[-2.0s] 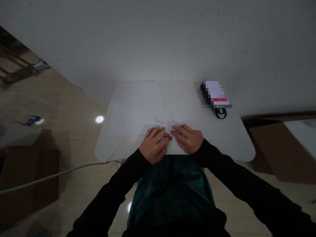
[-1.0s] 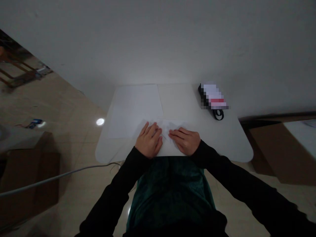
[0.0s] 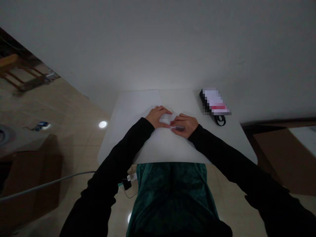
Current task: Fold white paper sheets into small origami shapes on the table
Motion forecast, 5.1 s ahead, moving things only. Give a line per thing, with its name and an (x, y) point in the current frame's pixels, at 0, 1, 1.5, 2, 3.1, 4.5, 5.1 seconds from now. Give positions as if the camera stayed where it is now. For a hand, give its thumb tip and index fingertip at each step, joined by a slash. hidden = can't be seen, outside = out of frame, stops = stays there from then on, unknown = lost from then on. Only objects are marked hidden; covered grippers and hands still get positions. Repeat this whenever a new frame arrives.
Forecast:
folded white paper: (168, 122) (170, 121) (170, 120) (171, 120) (170, 124) (172, 126) (174, 125)
left hand: (169, 128)/(171, 114) (168, 125)/(165, 113) (168, 125)/(166, 114) (168, 123)/(169, 114) (173, 127)/(171, 117) (174, 132)/(167, 122) (168, 131)/(163, 120)
right hand: (172, 130)/(170, 127) (168, 131)/(171, 113) (169, 126)/(173, 114) (169, 125)/(173, 115) (173, 118)/(171, 119) (178, 126)/(172, 121) (187, 123)/(184, 121)

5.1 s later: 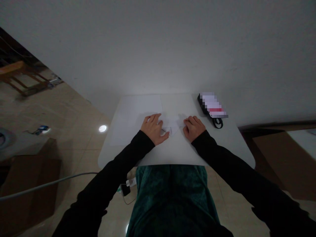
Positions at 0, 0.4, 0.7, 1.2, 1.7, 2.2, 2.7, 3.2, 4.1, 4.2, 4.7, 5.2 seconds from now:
folded white paper: (174, 128) (174, 127) (176, 126) (174, 102) (174, 111) (172, 124) (175, 126) (176, 131) (176, 132) (176, 132) (176, 132) (179, 132)
left hand: (167, 133)/(163, 123) (161, 132)/(169, 120) (171, 135)/(172, 122) (168, 108)/(167, 106) (167, 102)/(169, 105) (170, 123)/(170, 116) (174, 123)/(174, 121) (179, 137)/(174, 123) (178, 135)/(175, 124) (178, 135)/(173, 124) (180, 136)/(165, 125) (184, 136)/(172, 125)
right hand: (186, 126)/(183, 124) (187, 125)/(183, 124) (187, 124)/(184, 124) (185, 115)/(189, 103) (176, 116)/(173, 113) (176, 123)/(176, 123) (177, 122)/(177, 122) (180, 127)/(176, 124) (179, 131)/(174, 125) (179, 131)/(174, 125) (186, 129)/(184, 124) (188, 128)/(185, 124)

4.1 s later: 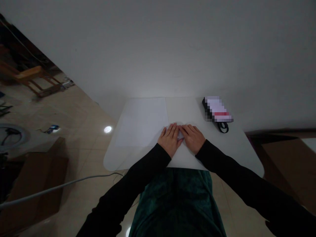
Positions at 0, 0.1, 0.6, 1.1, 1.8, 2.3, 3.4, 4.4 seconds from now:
folded white paper: (181, 135) (180, 135) (180, 135) (183, 135) (181, 132) (177, 129) (171, 120) (180, 110)
left hand: (182, 138)/(179, 127) (182, 138)/(178, 127) (184, 139)/(169, 128) (188, 139)/(176, 128) (181, 137)/(176, 131) (178, 125)/(177, 122) (173, 108)/(172, 115) (177, 114)/(171, 108)
right hand: (183, 134)/(178, 128) (183, 134)/(179, 128) (191, 132)/(189, 127) (192, 132)/(189, 127) (189, 131)/(188, 127) (179, 123)/(180, 125) (176, 123)/(176, 124) (190, 110)/(188, 108)

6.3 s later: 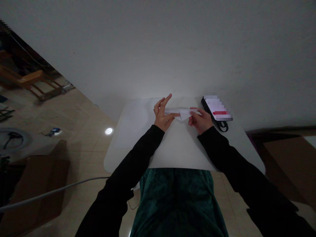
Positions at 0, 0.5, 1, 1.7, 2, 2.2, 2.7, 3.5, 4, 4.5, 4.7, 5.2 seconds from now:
folded white paper: (182, 115) (183, 116) (182, 114) (182, 114) (181, 114) (182, 114) (178, 108) (181, 105) (179, 105) (171, 113) stops
left hand: (177, 114)/(177, 110) (180, 117)/(178, 114) (173, 118)/(175, 115) (173, 116)/(172, 112) (172, 113)/(164, 110) (172, 113)/(162, 110) (168, 106)/(159, 110) (172, 109)/(173, 111) (171, 106)/(168, 101) (177, 109)/(183, 110) stops
right hand: (189, 112)/(191, 109) (187, 113)/(188, 110) (190, 111)/(198, 114) (191, 110)/(191, 105) (191, 111)/(194, 104) (193, 108)/(203, 104) (191, 112)/(191, 110) (194, 108)/(192, 108) (190, 110)/(194, 104) (182, 116)/(183, 114) (192, 107)/(182, 116) (185, 111)/(180, 122)

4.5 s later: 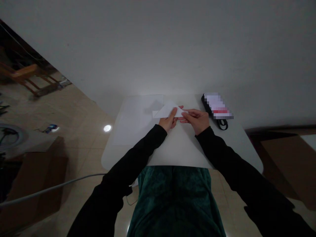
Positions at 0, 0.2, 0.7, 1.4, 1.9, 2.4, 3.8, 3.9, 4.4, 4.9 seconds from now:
folded white paper: (170, 110) (170, 110) (169, 109) (170, 110) (175, 105) stops
left hand: (177, 107)/(183, 107) (178, 107)/(184, 106) (176, 107)/(182, 107) (178, 109)/(185, 113) (171, 102)/(173, 110) (167, 100)/(170, 102) (168, 104)/(168, 105) (168, 105)/(167, 104) (172, 108)/(172, 112) (168, 105)/(168, 108)
right hand: (182, 114)/(183, 112) (192, 104)/(181, 114) (184, 108)/(179, 120) (180, 116)/(179, 119) (185, 112)/(185, 117) (185, 112)/(185, 115) (188, 110)/(189, 113) (187, 110)/(187, 114) stops

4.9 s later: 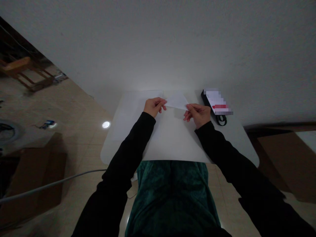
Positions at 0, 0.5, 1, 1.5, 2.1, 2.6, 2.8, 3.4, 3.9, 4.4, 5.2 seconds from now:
folded white paper: (176, 101) (176, 100) (170, 102) (175, 110) (177, 111) (179, 112) (178, 112) (180, 104) (175, 104) (177, 107) (178, 116)
left hand: (168, 101)/(167, 104) (164, 97)/(162, 98) (166, 96)/(169, 94) (175, 102)/(177, 98) (175, 105)/(178, 100) (175, 110)/(174, 104) (173, 110)/(174, 104) (170, 101)/(169, 101) (176, 102)/(171, 103) (177, 107)/(173, 103) (177, 110)/(174, 109)
right hand: (186, 104)/(185, 109) (185, 105)/(186, 108) (176, 113)/(174, 115) (176, 113)/(177, 110) (178, 113)/(178, 109) (184, 110)/(181, 104) (183, 109)/(180, 107) (181, 111)/(182, 102) (179, 114)/(177, 108) (185, 106)/(185, 107) (181, 110)/(182, 114)

